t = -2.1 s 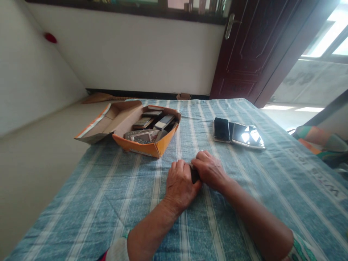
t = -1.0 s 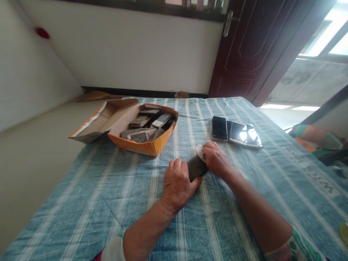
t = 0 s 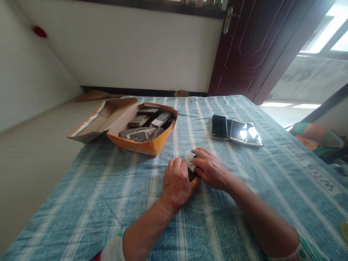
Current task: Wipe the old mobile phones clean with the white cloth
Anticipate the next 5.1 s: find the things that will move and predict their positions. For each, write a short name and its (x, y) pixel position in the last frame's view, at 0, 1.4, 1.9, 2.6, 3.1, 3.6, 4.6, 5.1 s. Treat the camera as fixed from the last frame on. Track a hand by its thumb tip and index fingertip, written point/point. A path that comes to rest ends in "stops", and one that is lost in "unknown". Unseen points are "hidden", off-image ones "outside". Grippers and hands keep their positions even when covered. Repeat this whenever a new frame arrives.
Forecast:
black mobile phone: (192, 173) (194, 169) (194, 169) (194, 171) (195, 168) (199, 166) stops
small white cloth: (191, 161) (199, 165) (193, 166) (193, 161) (198, 158) (207, 153) (203, 154) (212, 152)
left hand: (196, 174)/(189, 171) (194, 169)/(195, 169) (189, 163)/(189, 160) (198, 178)/(189, 170) stops
right hand: (198, 167)/(192, 169) (198, 159)/(199, 157) (191, 174)/(188, 172) (195, 166)/(196, 168) (199, 160)/(200, 163) (207, 154)/(203, 156) (206, 155)/(202, 159) (211, 151)/(207, 154)

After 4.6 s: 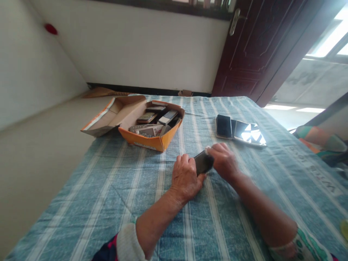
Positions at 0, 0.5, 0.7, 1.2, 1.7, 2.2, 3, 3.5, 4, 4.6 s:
small white cloth: (208, 151) (216, 150) (198, 158) (202, 156) (209, 148) (220, 146) (214, 148) (196, 156) (208, 146) (191, 157)
left hand: (204, 174)/(196, 168) (203, 174)/(196, 167) (202, 173)/(196, 168) (203, 173)/(195, 167) (203, 173)/(196, 167) (203, 173)/(195, 167) (203, 174)/(195, 167) (201, 171)/(196, 167) (202, 173)/(195, 163) (201, 170)/(191, 151)
right hand: (211, 153)/(207, 156) (216, 148)/(212, 152) (201, 158)/(202, 163) (206, 155)/(205, 159) (211, 151)/(208, 156) (222, 147)/(216, 148) (217, 151)/(212, 153) (201, 158)/(196, 161) (213, 149)/(208, 150) (197, 156)/(193, 159)

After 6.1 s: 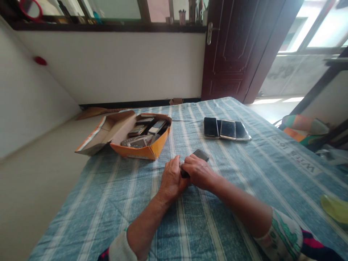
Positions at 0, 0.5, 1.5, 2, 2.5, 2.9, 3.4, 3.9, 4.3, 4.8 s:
black mobile phone: (195, 160) (194, 161) (194, 161) (194, 160) (195, 160) (194, 162) (191, 164) (193, 160) (187, 154) (186, 159)
small white cloth: (182, 167) (191, 170) (188, 168) (187, 166) (187, 166) (192, 170) (195, 158) (213, 146) (209, 148) (209, 148)
left hand: (189, 174)/(182, 157) (188, 174)/(183, 158) (186, 173)/(184, 158) (187, 173)/(184, 159) (188, 173)/(184, 159) (190, 174)/(184, 159) (191, 174)/(184, 161) (190, 169)/(188, 166) (179, 158)/(180, 155) (174, 153)/(177, 155)
right hand: (185, 170)/(185, 173) (197, 173)/(195, 178) (191, 175)/(192, 181) (188, 173)/(190, 177) (189, 171)/(189, 175) (199, 170)/(197, 176) (199, 162)/(197, 167) (217, 148)/(211, 145) (214, 150)/(207, 146) (212, 149)/(207, 147)

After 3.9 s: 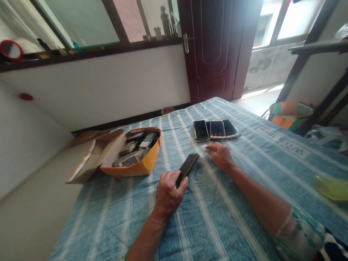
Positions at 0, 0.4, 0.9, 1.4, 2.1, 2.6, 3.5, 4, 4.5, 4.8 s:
black mobile phone: (187, 167) (181, 163) (181, 168) (182, 170) (180, 179) (183, 175) (186, 172) stops
small white cloth: (206, 149) (202, 152) (202, 152) (202, 153) (178, 166) (184, 159) (198, 158) (197, 157) (197, 158) (191, 152)
left hand: (185, 177)/(183, 175) (173, 168)/(174, 165) (167, 165)/(172, 166) (169, 169)/(172, 167) (176, 176)/(180, 173) (176, 177)/(179, 174) (175, 176)/(177, 172) (175, 177)/(178, 174) stops
right hand: (210, 150)/(204, 149) (207, 153)/(200, 150) (205, 153)/(199, 151) (205, 153)/(200, 151) (179, 173)/(179, 175) (188, 163)/(185, 165) (200, 159)/(194, 162) (201, 160)/(196, 165) (201, 159)/(195, 163) (198, 155)/(190, 156)

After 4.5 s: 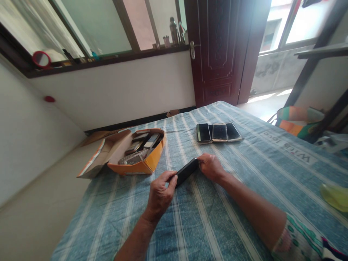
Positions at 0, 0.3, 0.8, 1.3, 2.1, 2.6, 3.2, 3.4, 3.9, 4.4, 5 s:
black mobile phone: (186, 172) (187, 172) (187, 172) (187, 171) (184, 176) (187, 173) (185, 176) (187, 174) (188, 177) (189, 181) (191, 175)
small white cloth: (198, 159) (193, 154) (192, 155) (194, 155) (184, 165) (190, 157) (185, 164) (190, 160) (194, 157) (192, 165) (183, 176)
left hand: (176, 176)/(178, 175) (177, 178)/(180, 176) (178, 179)/(180, 177) (178, 179)/(180, 177) (179, 179)/(181, 178) (179, 179)/(181, 178) (180, 180)/(183, 179) (180, 181)/(183, 180) (185, 183)/(187, 181) (191, 190)/(191, 185) (187, 189)/(180, 170)
right hand: (202, 161)/(197, 165) (199, 157)/(191, 157) (199, 158)/(191, 159) (200, 157)/(192, 158) (189, 166)/(184, 170) (194, 159)/(190, 163) (189, 165)/(188, 170) (194, 161)/(191, 166) (199, 159)/(194, 161) (196, 166)/(195, 170) (186, 183)/(186, 184)

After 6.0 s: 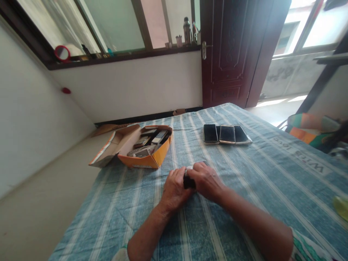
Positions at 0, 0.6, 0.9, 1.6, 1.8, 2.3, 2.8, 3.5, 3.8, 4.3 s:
black mobile phone: (190, 180) (194, 177) (197, 175) (195, 177) (198, 175) (199, 174) stops
small white cloth: (186, 173) (198, 167) (206, 163) (198, 168) (210, 161) (211, 156) (209, 160) stops
left hand: (193, 187)/(188, 169) (193, 190)/(188, 170) (193, 190)/(188, 170) (194, 189)/(188, 170) (195, 189)/(190, 170) (196, 189)/(196, 173) (197, 189)/(196, 171) (198, 186)/(197, 169) stops
right hand: (194, 174)/(192, 176) (202, 169)/(201, 173) (213, 163)/(210, 167) (204, 167)/(202, 171) (213, 161)/(211, 164) (214, 156)/(209, 152) (210, 157)/(206, 157) (210, 155)/(207, 154) stops

